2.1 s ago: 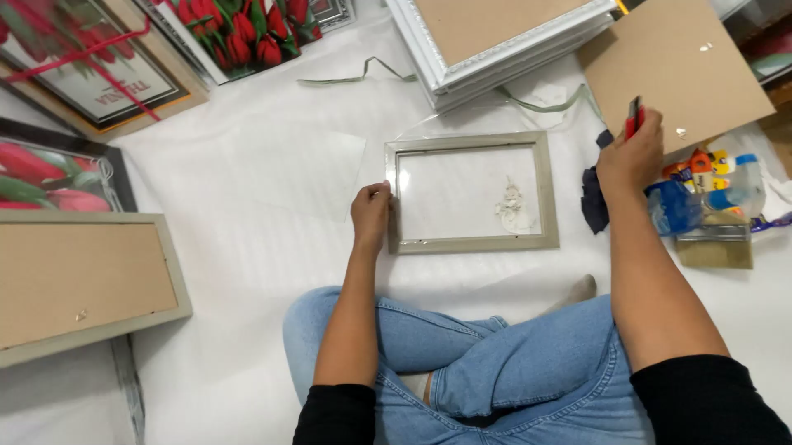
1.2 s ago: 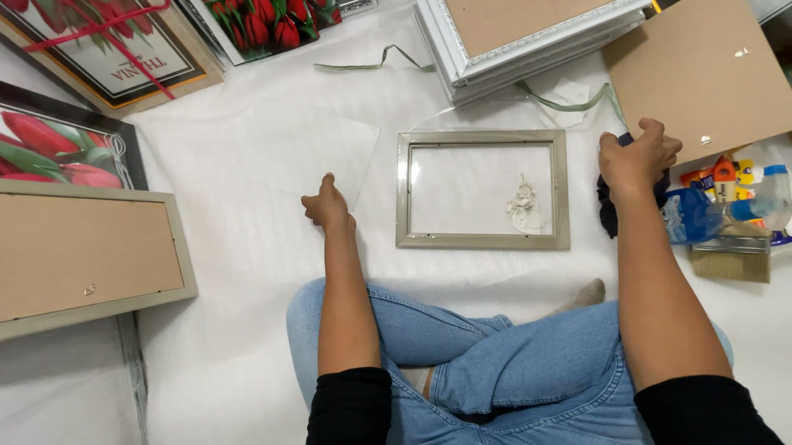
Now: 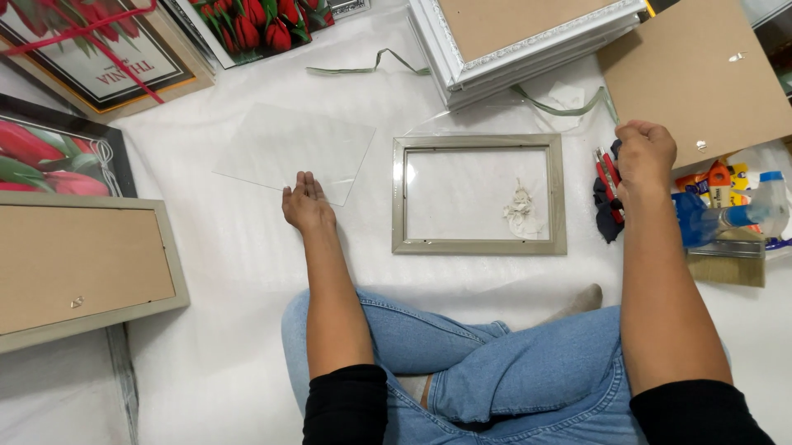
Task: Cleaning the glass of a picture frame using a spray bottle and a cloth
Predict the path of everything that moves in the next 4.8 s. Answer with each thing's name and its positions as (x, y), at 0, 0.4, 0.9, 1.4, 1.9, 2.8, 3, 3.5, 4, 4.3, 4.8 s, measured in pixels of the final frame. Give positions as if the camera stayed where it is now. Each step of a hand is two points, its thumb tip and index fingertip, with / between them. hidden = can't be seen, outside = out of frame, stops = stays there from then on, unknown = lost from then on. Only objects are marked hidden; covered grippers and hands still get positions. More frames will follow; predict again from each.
clear glass pane: (295, 153) (395, 158) (471, 171) (480, 194) (467, 190) (481, 193) (485, 191) (490, 190) (486, 187) (484, 186) (479, 183)
white tissue: (566, 104) (566, 104) (566, 104) (566, 104) (585, 113) (462, 175) (493, 152) (493, 153) (440, 187) (457, 191) (442, 197)
left hand: (298, 186)/(286, 186) (344, 190)/(328, 185) (417, 215)/(412, 177) (387, 168)/(413, 167) (375, 167)/(409, 166) (393, 174)/(437, 168) (394, 174)/(438, 169) (405, 174)/(442, 170) (438, 183)/(445, 175) (449, 193)/(443, 165) (411, 175)/(439, 162)
right hand: (626, 130)/(625, 124) (521, 155)/(500, 154) (565, 140)/(549, 137) (548, 158)/(531, 165) (584, 126)/(591, 109) (447, 225)/(459, 176) (461, 212)/(485, 163) (467, 214)/(490, 162) (443, 238)/(447, 187) (462, 205)/(486, 176) (417, 253)/(423, 206)

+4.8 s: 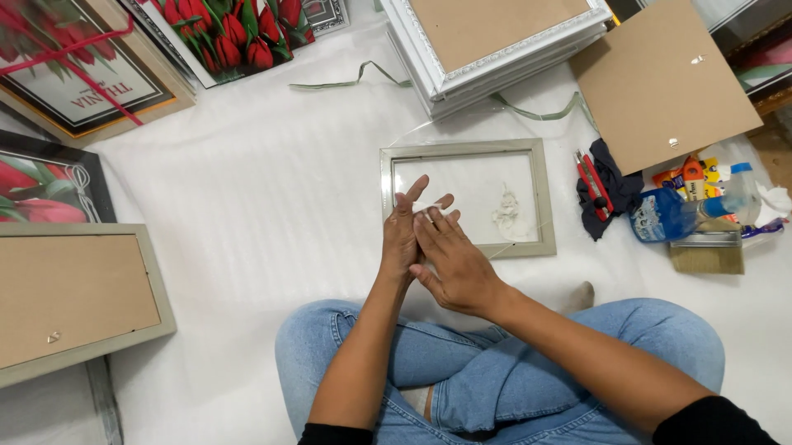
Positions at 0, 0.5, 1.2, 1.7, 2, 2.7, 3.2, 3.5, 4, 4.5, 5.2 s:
clear glass pane: (464, 195) (474, 205) (492, 220) (492, 219) (490, 220) (483, 210) (483, 209) (477, 196) (459, 183) (445, 180) (459, 166)
white tissue: (431, 213) (432, 209) (469, 177) (449, 201) (514, 158) (508, 160) (509, 152) (546, 145) (509, 153) (520, 164) (417, 237)
left hand: (398, 190)/(423, 176) (397, 199)/(439, 187) (413, 200)/(459, 192) (422, 212)/(456, 215) (413, 209)/(457, 196) (410, 208)/(454, 189) (405, 203)/(449, 190) (395, 199)/(439, 188) (370, 184)/(406, 172) (354, 180)/(385, 164) (369, 179)/(400, 164)
right hand: (407, 268)/(411, 220) (433, 248)/(422, 215) (471, 195)/(468, 189) (444, 218)/(441, 213) (551, 161)/(541, 159) (513, 167)/(508, 169) (502, 172)/(493, 171) (543, 148)/(548, 135) (512, 161)/(510, 169) (526, 175)/(522, 174) (423, 248)/(423, 250)

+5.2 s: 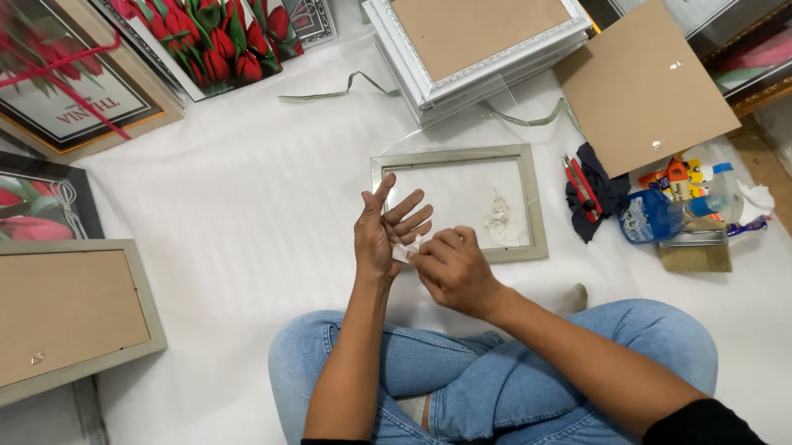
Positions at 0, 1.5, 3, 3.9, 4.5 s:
clear glass pane: (448, 179) (468, 219) (421, 182) (424, 184) (438, 189)
white tissue: (408, 251) (418, 207) (384, 265) (473, 165) (466, 165)
left hand: (359, 193)/(390, 178) (391, 213)/(435, 218) (313, 189)/(354, 173) (322, 186)/(356, 171) (339, 187)/(376, 175)
right hand: (415, 261)/(414, 264) (409, 261)/(418, 199) (390, 317)/(389, 252) (455, 206)/(479, 167) (442, 213)/(463, 167)

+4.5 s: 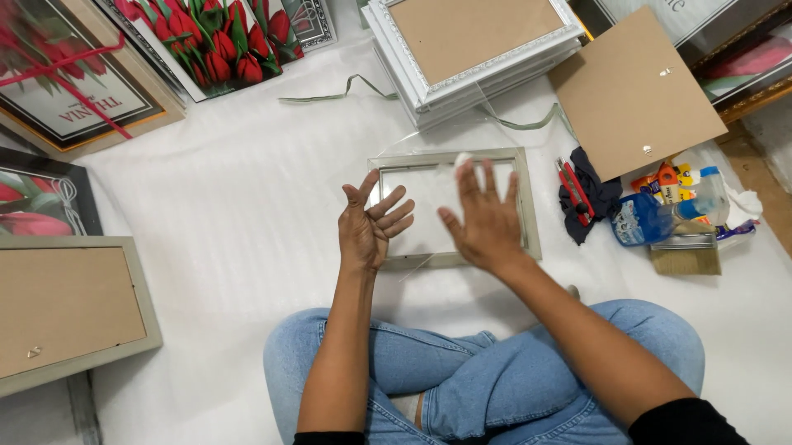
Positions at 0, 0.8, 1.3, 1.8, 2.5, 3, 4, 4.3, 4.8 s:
clear glass pane: (436, 185) (467, 208) (470, 213) (456, 213) (417, 187) (429, 190) (459, 201) (465, 213) (460, 214)
white tissue: (463, 162) (518, 151) (528, 131) (419, 187) (397, 248) (386, 246) (502, 147) (425, 191) (544, 132)
left hand: (338, 183)/(374, 173) (372, 199)/(419, 193) (386, 206)/(425, 201) (372, 212)/(432, 206) (299, 193)/(357, 173) (314, 194)/(371, 175) (351, 195)/(411, 187) (364, 201)/(417, 193) (342, 195)/(407, 188)
right hand: (440, 210)/(460, 164) (472, 191)/(511, 147) (490, 171)/(524, 134) (405, 258)/(414, 195) (409, 270)/(399, 233) (390, 298)/(388, 246) (468, 189)/(502, 147) (413, 240)/(423, 187) (532, 151)/(551, 140)

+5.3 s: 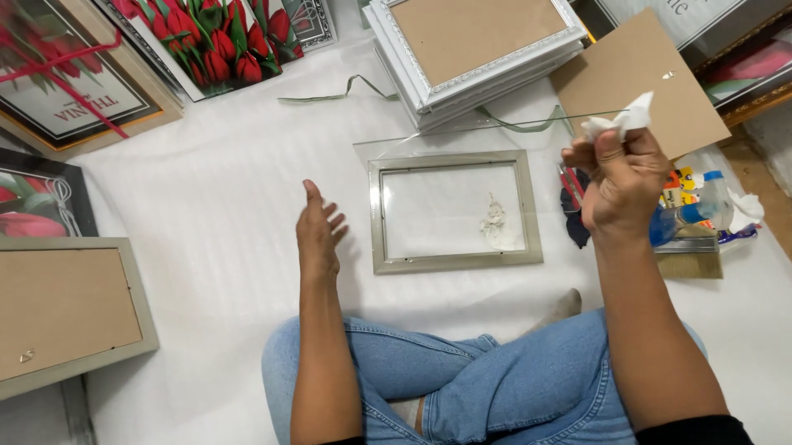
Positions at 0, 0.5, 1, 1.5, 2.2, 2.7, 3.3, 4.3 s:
clear glass pane: (489, 155) (456, 218) (454, 196) (436, 183) (432, 183) (435, 185) (457, 192) (456, 203)
white tissue: (622, 119) (579, 190) (573, 146) (469, 192) (434, 203) (451, 176) (508, 151) (506, 156)
left hand: (305, 186)/(323, 199) (363, 208)/(396, 203) (345, 207)/(367, 177) (368, 215)/(372, 179) (374, 219)/(373, 180) (373, 219)/(372, 181) (394, 225)/(399, 188) (394, 224)/(406, 193)
right hand: (608, 131)/(604, 127) (561, 197)/(561, 187) (594, 158)/(582, 136) (455, 214)/(475, 184) (409, 261)/(429, 203) (433, 232)/(451, 180) (474, 190)/(504, 154) (510, 189)/(500, 158)

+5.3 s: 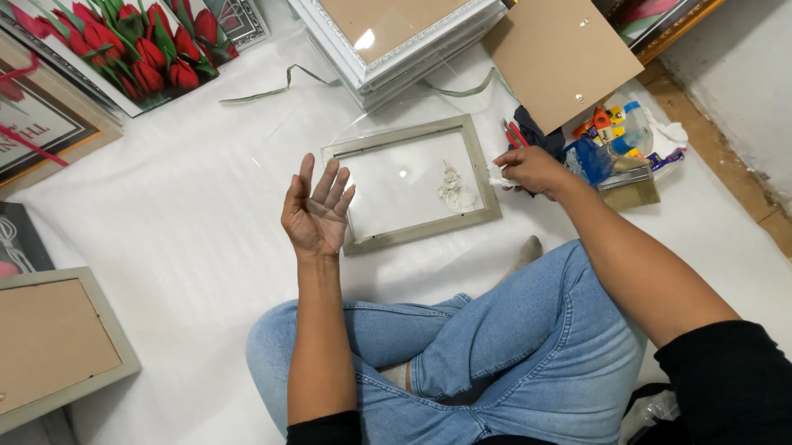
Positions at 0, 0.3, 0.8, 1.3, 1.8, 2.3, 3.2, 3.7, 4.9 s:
clear glass pane: (353, 124) (337, 124) (343, 125) (367, 134) (385, 153) (382, 156) (394, 154) (413, 163) (380, 152)
white tissue: (501, 178) (454, 187) (494, 183) (471, 199) (471, 199) (471, 199) (471, 199) (471, 199) (463, 201)
blue spray bottle: (603, 155) (603, 155) (603, 155) (599, 156) (602, 140) (460, 237) (616, 143) (620, 182) (591, 183)
left hand: (293, 178)/(307, 158) (283, 183)/(296, 161) (288, 180)/(301, 158) (305, 173)/(323, 153) (311, 183)/(350, 161) (297, 182)/(346, 157) (302, 189)/(350, 159) (324, 184)/(372, 165) (289, 187)/(336, 162)
right hand: (506, 175)/(498, 165) (455, 201)/(458, 177) (485, 170)/(494, 173) (573, 154)/(638, 163) (615, 106)/(626, 83) (413, 217)/(429, 240) (624, 112)/(627, 95) (633, 158)/(640, 152) (468, 206)/(473, 201)

